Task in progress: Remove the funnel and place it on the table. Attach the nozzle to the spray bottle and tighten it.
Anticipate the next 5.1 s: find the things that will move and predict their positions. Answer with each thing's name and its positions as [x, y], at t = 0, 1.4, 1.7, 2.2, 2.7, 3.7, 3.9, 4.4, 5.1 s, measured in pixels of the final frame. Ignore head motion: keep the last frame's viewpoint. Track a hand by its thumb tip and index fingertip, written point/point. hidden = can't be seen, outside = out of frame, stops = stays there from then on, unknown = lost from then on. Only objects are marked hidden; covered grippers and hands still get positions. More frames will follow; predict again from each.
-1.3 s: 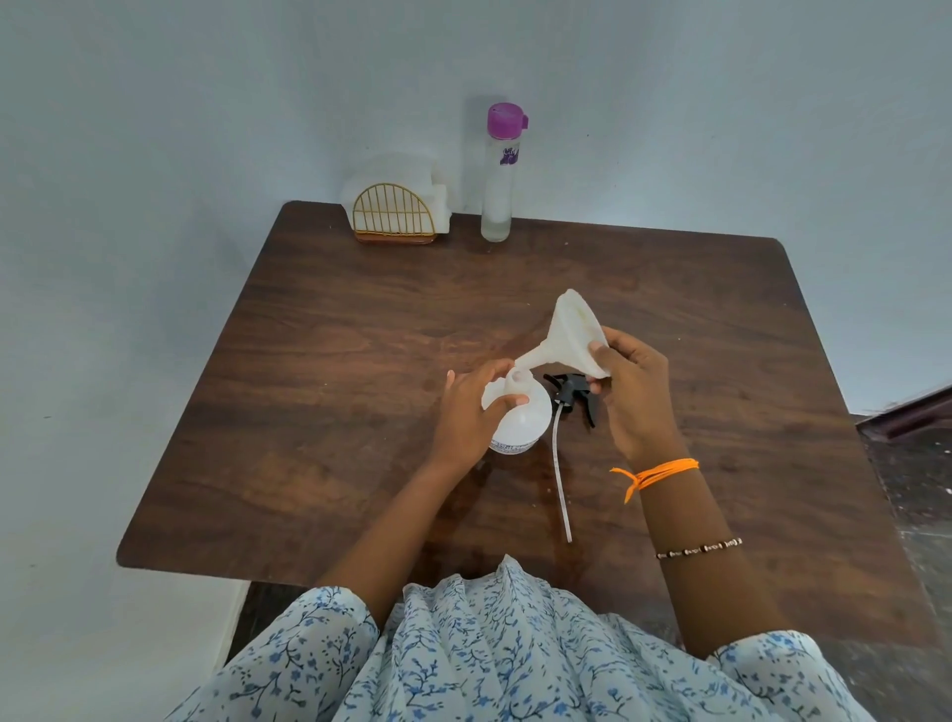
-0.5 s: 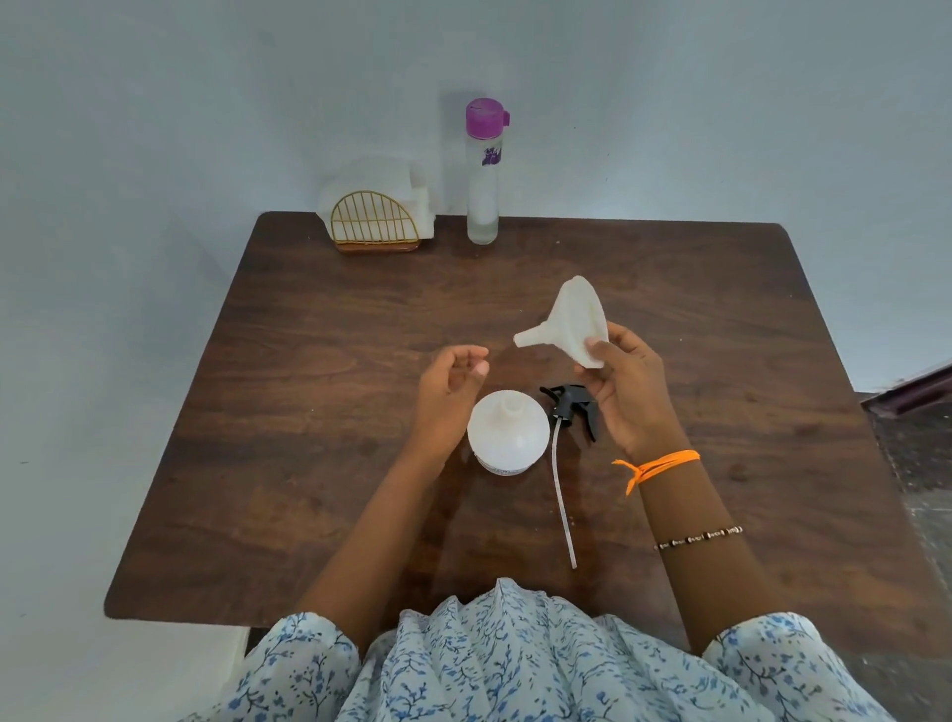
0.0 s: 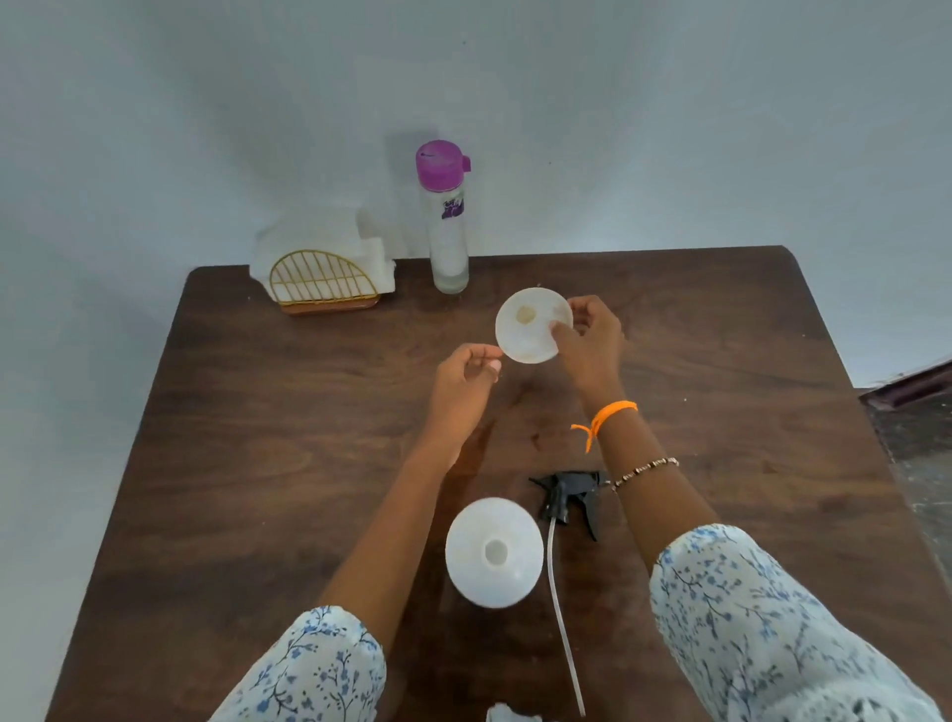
white plastic funnel: [533, 325] [534, 284] stops
black spray nozzle with tube: [570, 493] [555, 480] [550, 483] [591, 491] [625, 407] [526, 433] [519, 460] [513, 458] [494, 478]
left hand: [495, 360]/[503, 351] [466, 532]/[493, 490] [497, 567]/[508, 520] [511, 561]/[507, 522] [505, 558]/[502, 513] [504, 555]/[497, 507] [505, 554]/[493, 504] [504, 554]/[489, 504] [507, 568]/[500, 526]
right hand: [558, 325]/[559, 310] [540, 489]/[575, 481] [528, 502]/[575, 483] [587, 496]/[616, 509] [647, 433]/[684, 440] [534, 490]/[562, 462] [505, 537]/[533, 499] [507, 546]/[516, 482] [488, 565]/[487, 521]

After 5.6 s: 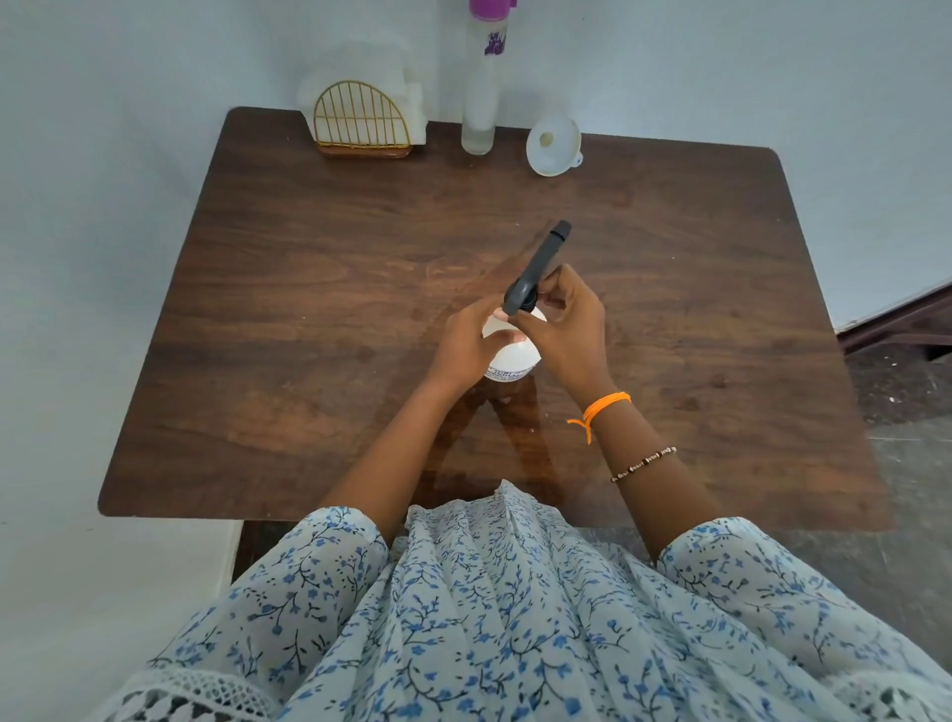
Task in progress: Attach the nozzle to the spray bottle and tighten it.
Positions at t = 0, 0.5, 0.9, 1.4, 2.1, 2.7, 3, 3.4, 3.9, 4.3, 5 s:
black spray nozzle with tube: [534, 271] [535, 272] [534, 264] [538, 271] [537, 275] [539, 284] [543, 281] [544, 281] [548, 281] [551, 280] [621, 244]
white spray bottle with flower print: [512, 345] [512, 345] [513, 346] [510, 347] [512, 346] [520, 356] [519, 357] [520, 356] [522, 353] [520, 355] [579, 345]
left hand: [516, 331]/[518, 309] [514, 330]/[518, 306] [520, 328]/[516, 302] [510, 327]/[520, 303] [515, 327]/[515, 299] [518, 342]/[520, 299] [522, 335]/[512, 305] [531, 345]/[537, 305] [527, 342]/[526, 300] [534, 334]/[531, 315] [455, 381]/[472, 363]
right hand: [503, 311]/[526, 295] [511, 309]/[521, 273] [510, 304]/[504, 287] [490, 302]/[519, 280] [509, 307]/[520, 285] [519, 328]/[511, 297] [507, 324]/[526, 310] [516, 324]/[515, 301] [517, 317]/[521, 304] [521, 320]/[529, 305] [587, 286]/[579, 291]

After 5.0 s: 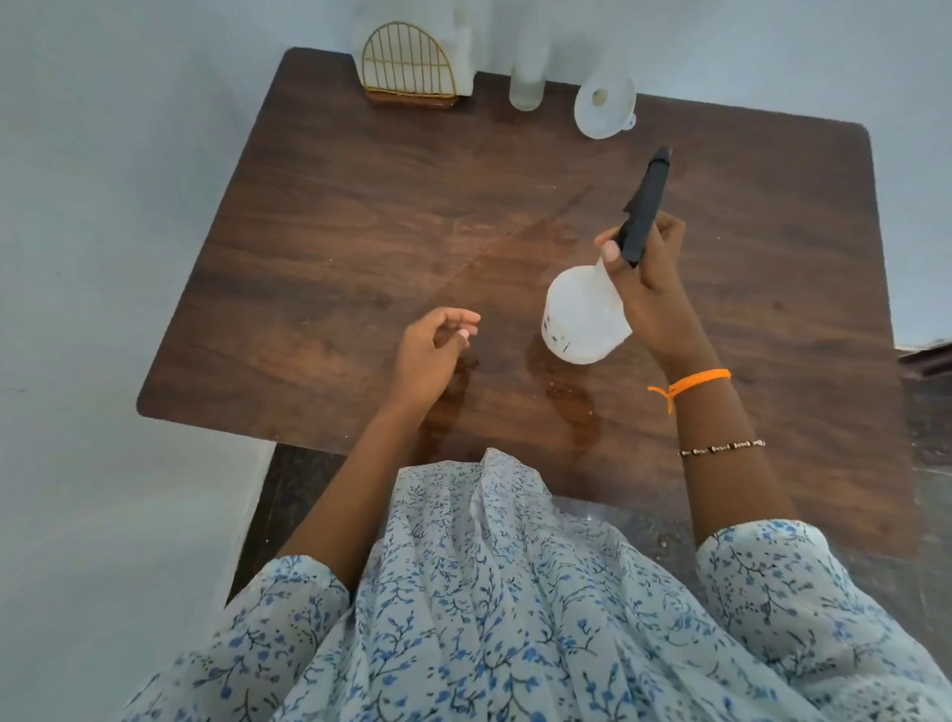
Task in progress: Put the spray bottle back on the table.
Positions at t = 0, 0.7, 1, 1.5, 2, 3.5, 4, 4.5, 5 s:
black spray nozzle with tube: [644, 208] [434, 203] [377, 187] [408, 183] [504, 200] [750, 18] outside stops
white spray bottle with flower print: [586, 313] [483, 337] [442, 314] [458, 317] [506, 345] [678, 160] [681, 115] stops
left hand: [460, 336]/[478, 319] [389, 273]/[402, 266] [341, 261]/[353, 252] [357, 247]/[369, 240] [431, 256]/[443, 250] [596, 213]/[612, 214] [594, 207]/[609, 203] [580, 186]/[593, 181] [444, 154]/[453, 141]
right hand: [600, 250]/[595, 257] [430, 177]/[416, 232] [369, 163]/[369, 212] [403, 160]/[398, 203] [511, 180]/[481, 219] [742, 10]/[724, 49] [706, 36]/[725, 22] [675, 89]/[692, 93] [450, 98]/[442, 91]

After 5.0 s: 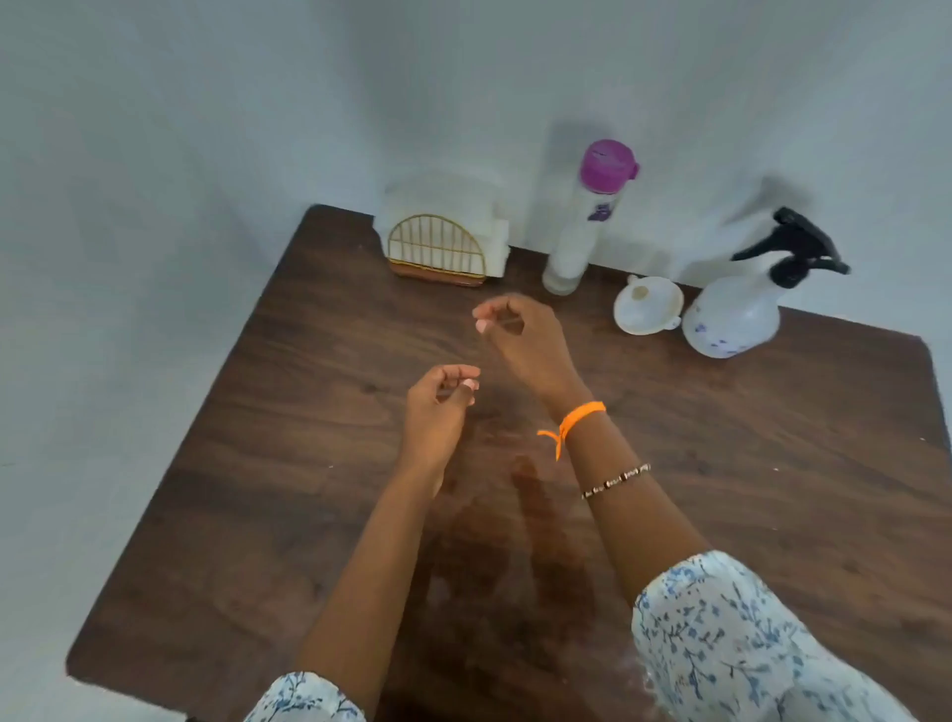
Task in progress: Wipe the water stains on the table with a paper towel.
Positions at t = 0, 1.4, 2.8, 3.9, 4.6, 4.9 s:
white paper towel: [439, 204] [398, 464] [429, 389] [387, 461] [734, 473] [620, 478]
left hand: [471, 381]/[482, 372] [367, 432]/[391, 407] [300, 440]/[302, 418] [337, 466]/[347, 442] [592, 522]/[623, 522] [599, 511]/[627, 508]
right hand: [483, 325]/[474, 319] [429, 446]/[416, 424] [411, 392]/[415, 355] [385, 448]/[382, 445] [758, 510]/[752, 476] [646, 501]/[636, 480]

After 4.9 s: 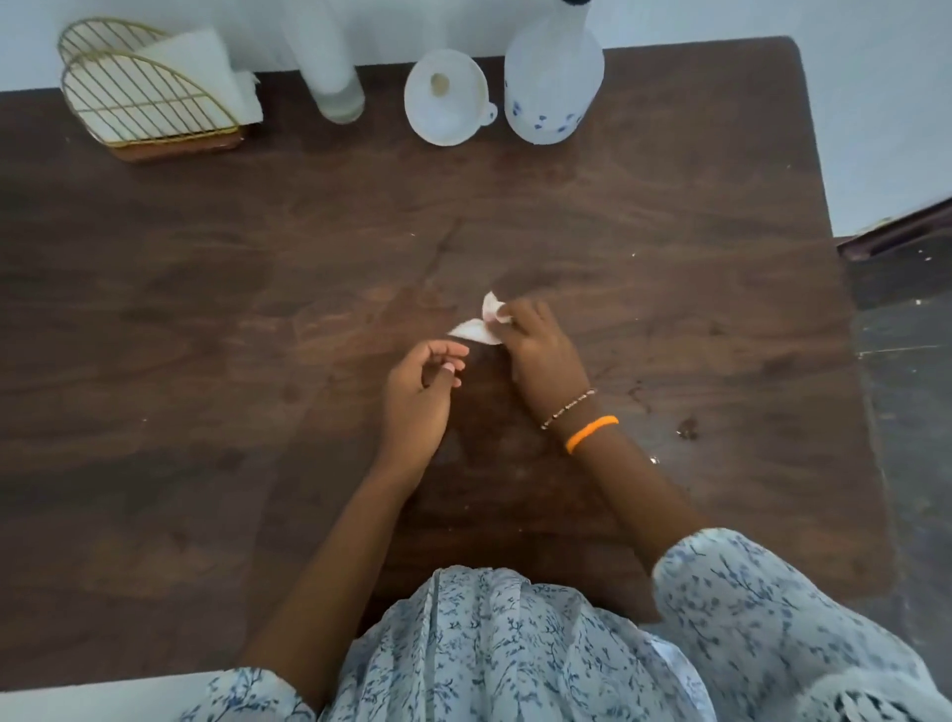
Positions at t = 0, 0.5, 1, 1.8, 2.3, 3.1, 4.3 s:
white paper towel: [483, 320] [515, 304] [437, 332] [585, 335] [615, 322] [523, 495] outside
left hand: [445, 364]/[465, 352] [442, 363]/[464, 349] [371, 352]/[382, 330] [408, 398]/[426, 384] [421, 449]/[440, 440] [489, 503]/[511, 502] outside
right hand: [501, 336]/[488, 317] [544, 313]/[524, 294] [460, 334]/[450, 323] [599, 344]/[592, 339] [624, 348]/[615, 319] [526, 522]/[520, 506] outside

